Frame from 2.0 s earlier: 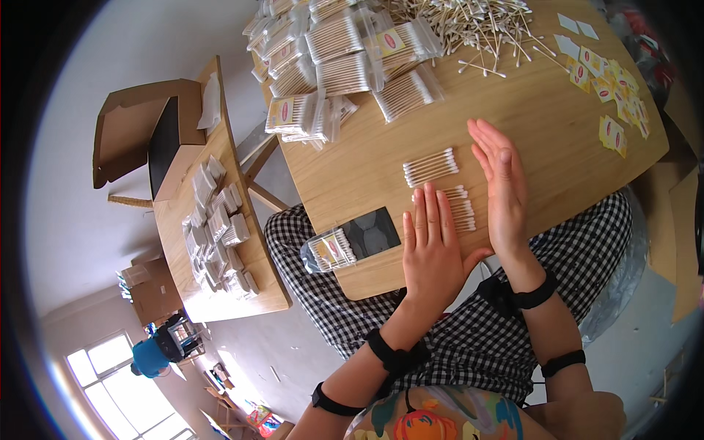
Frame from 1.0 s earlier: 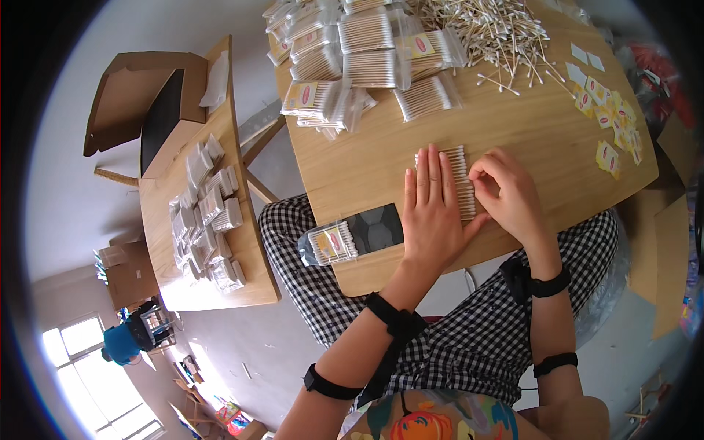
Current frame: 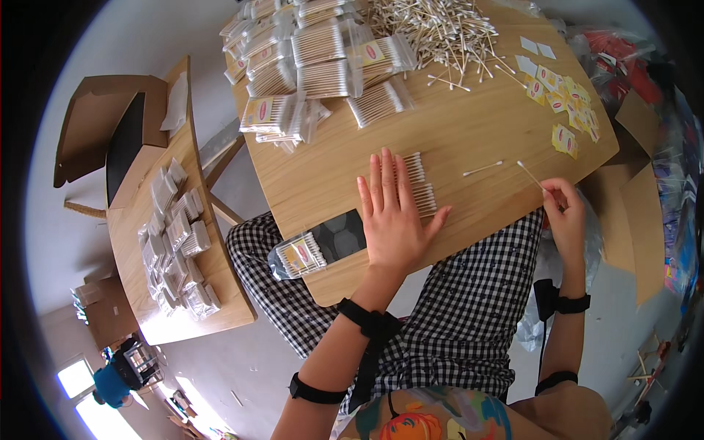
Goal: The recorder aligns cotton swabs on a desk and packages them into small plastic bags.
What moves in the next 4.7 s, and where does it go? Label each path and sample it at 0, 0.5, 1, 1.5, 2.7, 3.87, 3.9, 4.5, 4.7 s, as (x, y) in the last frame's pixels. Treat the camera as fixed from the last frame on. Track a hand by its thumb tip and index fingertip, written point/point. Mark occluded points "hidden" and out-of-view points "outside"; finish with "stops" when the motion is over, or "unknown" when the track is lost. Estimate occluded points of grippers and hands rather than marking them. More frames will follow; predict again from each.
single cotton swab: (483, 168) (483, 168) (400, 156) hidden hidden hidden hidden hidden hidden
left hand: (446, 206)/(395, 156) (429, 207)/(387, 162) (343, 211)/(324, 183) (370, 184)/(353, 151) (430, 268)/(423, 239) (454, 224)/(397, 163) (454, 224)/(397, 163) (457, 220)/(400, 162) (455, 217)/(400, 162)
right hand: (549, 195)/(550, 189) (508, 170)/(507, 161) (423, 152)/(421, 150) (458, 155)/(433, 134) (497, 168)/(479, 153) (457, 201)/(452, 210) (457, 201)/(451, 211) (454, 202)/(449, 208) (448, 207)/(445, 206)

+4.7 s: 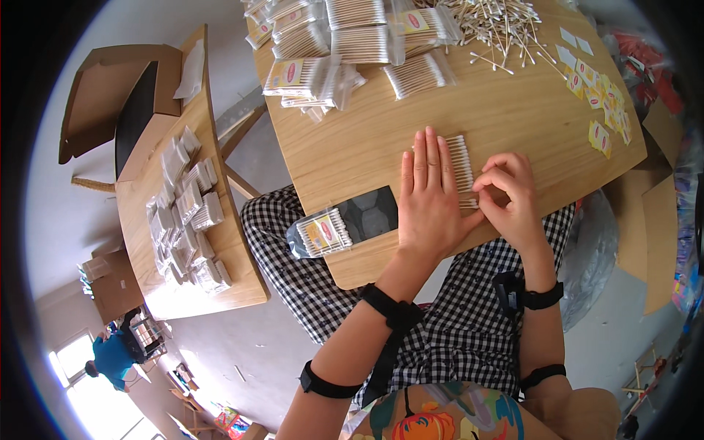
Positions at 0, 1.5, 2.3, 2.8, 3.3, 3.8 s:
right hand: (484, 192)/(483, 190) (493, 178)/(483, 188) (495, 179)/(485, 186) (496, 179)/(483, 182) (497, 178)/(481, 176) (498, 177)/(482, 174)

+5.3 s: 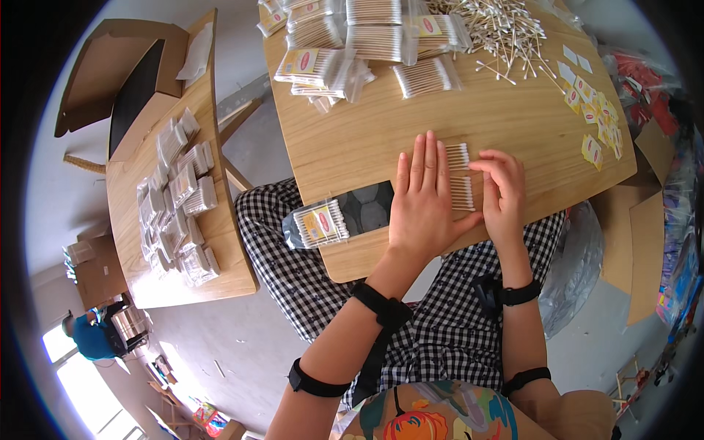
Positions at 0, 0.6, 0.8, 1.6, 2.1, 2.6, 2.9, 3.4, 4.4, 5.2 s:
row of cotton swabs: hidden (451, 180) (452, 182) (440, 204) (403, 204) (377, 207) (378, 207) (369, 208) hidden hidden
clear swab bag with yellow label: (317, 224) (317, 224) (317, 224) (317, 224) (317, 224) (317, 224) (317, 224) (325, 221) (334, 221) (326, 222)
right hand: (490, 178)/(475, 166) (484, 172)/(474, 167) (481, 170)/(477, 166) (458, 172)/(467, 137) (402, 172)/(399, 137) (376, 178)/(370, 142) (376, 178)/(369, 142) (379, 174)/(357, 141) unknown

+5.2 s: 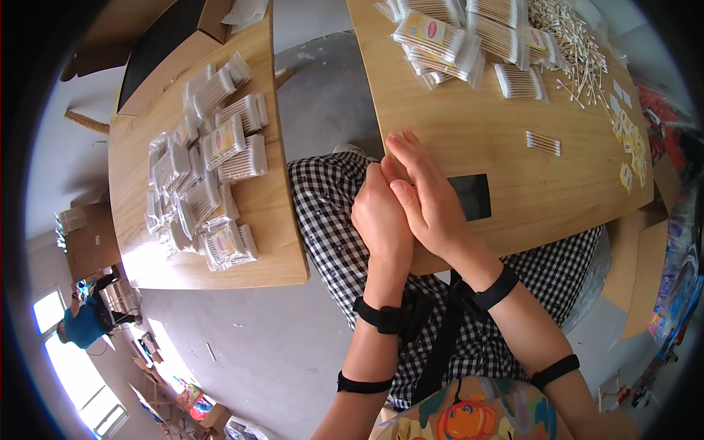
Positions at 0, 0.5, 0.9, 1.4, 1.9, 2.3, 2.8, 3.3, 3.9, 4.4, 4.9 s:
small bunch of cotton swabs: (543, 143) (543, 143) (543, 143) (526, 170) (532, 176) (531, 180) (521, 185) (518, 175) hidden hidden hidden
handful of cotton swabs: hidden hidden hidden (577, 87) (578, 81) (570, 141) (547, 163) (555, 156) (543, 177) (558, 173) (544, 183)
left hand: (390, 161)/(390, 184) (366, 169)/(372, 194) (357, 178)/(345, 181) (517, 184)/(522, 155) (521, 186)/(525, 170) (519, 189)/(524, 167) (520, 188)/(524, 139) (514, 182)/(518, 154) (496, 196)/(509, 177) (522, 208)/(523, 152) (529, 230)/(512, 166)
right hand: (395, 181)/(396, 138) (465, 177)/(439, 137) (499, 162)/(498, 126) (539, 161)/(546, 145) (562, 86)/(575, 85) (555, 158)/(563, 153) (530, 170)/(533, 142) (544, 180)/(552, 136) (573, 155)/(575, 152) (553, 187)/(560, 166) (580, 171)/(586, 169)

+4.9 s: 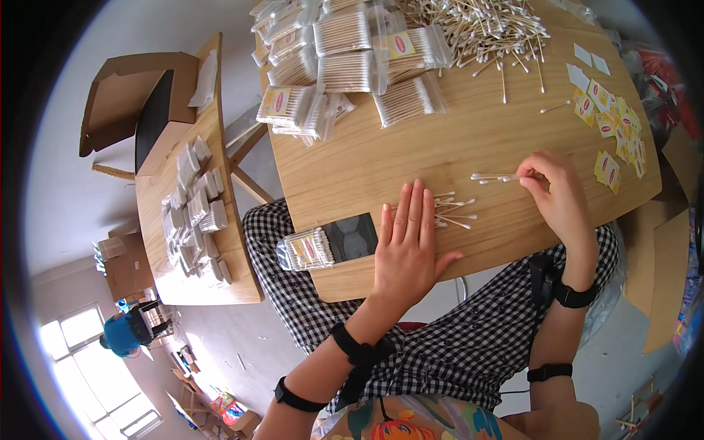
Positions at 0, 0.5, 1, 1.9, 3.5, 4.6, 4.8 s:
handful of cotton swabs: (443, 210) (443, 214) (444, 183) (440, 206) (437, 200) (422, 210) (415, 209)
left hand: (461, 256)/(424, 193) (468, 255)/(422, 193) (472, 213)/(419, 153) (473, 247)/(425, 179) (480, 245)/(429, 182) (364, 214)/(357, 168) (365, 210)/(363, 159)
right hand: (524, 179)/(529, 176) (474, 181)/(469, 171) (475, 190)/(473, 178) (469, 181)/(463, 173) (464, 182)/(464, 175) (494, 178)/(476, 146) (478, 179)/(457, 144)

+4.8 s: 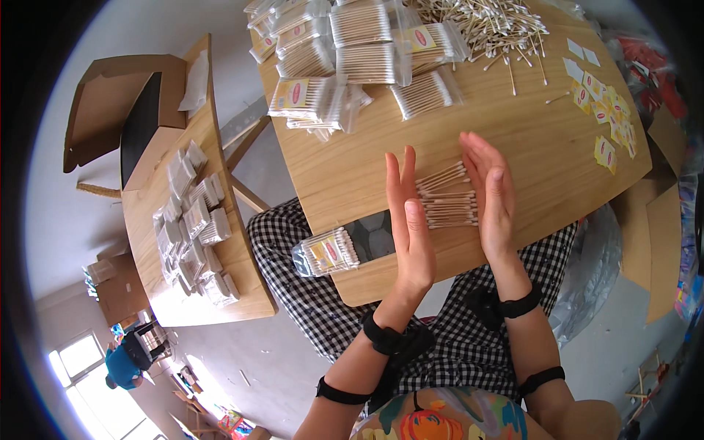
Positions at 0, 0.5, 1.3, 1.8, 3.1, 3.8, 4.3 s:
handful of cotton swabs: (447, 199) (449, 210) (447, 213) (443, 214) (439, 198) stops
left hand: (404, 203)/(385, 152) (381, 193)/(383, 143) (483, 253)/(438, 187) (482, 258)/(434, 197) (395, 192)/(378, 144) (438, 237)/(433, 233) (443, 243)/(440, 238)
right hand: (504, 167)/(476, 135) (468, 180)/(460, 154) (527, 190)/(499, 150) (523, 186)/(494, 151) (499, 159)/(465, 129) (535, 173)/(503, 144) (532, 175)/(502, 146)

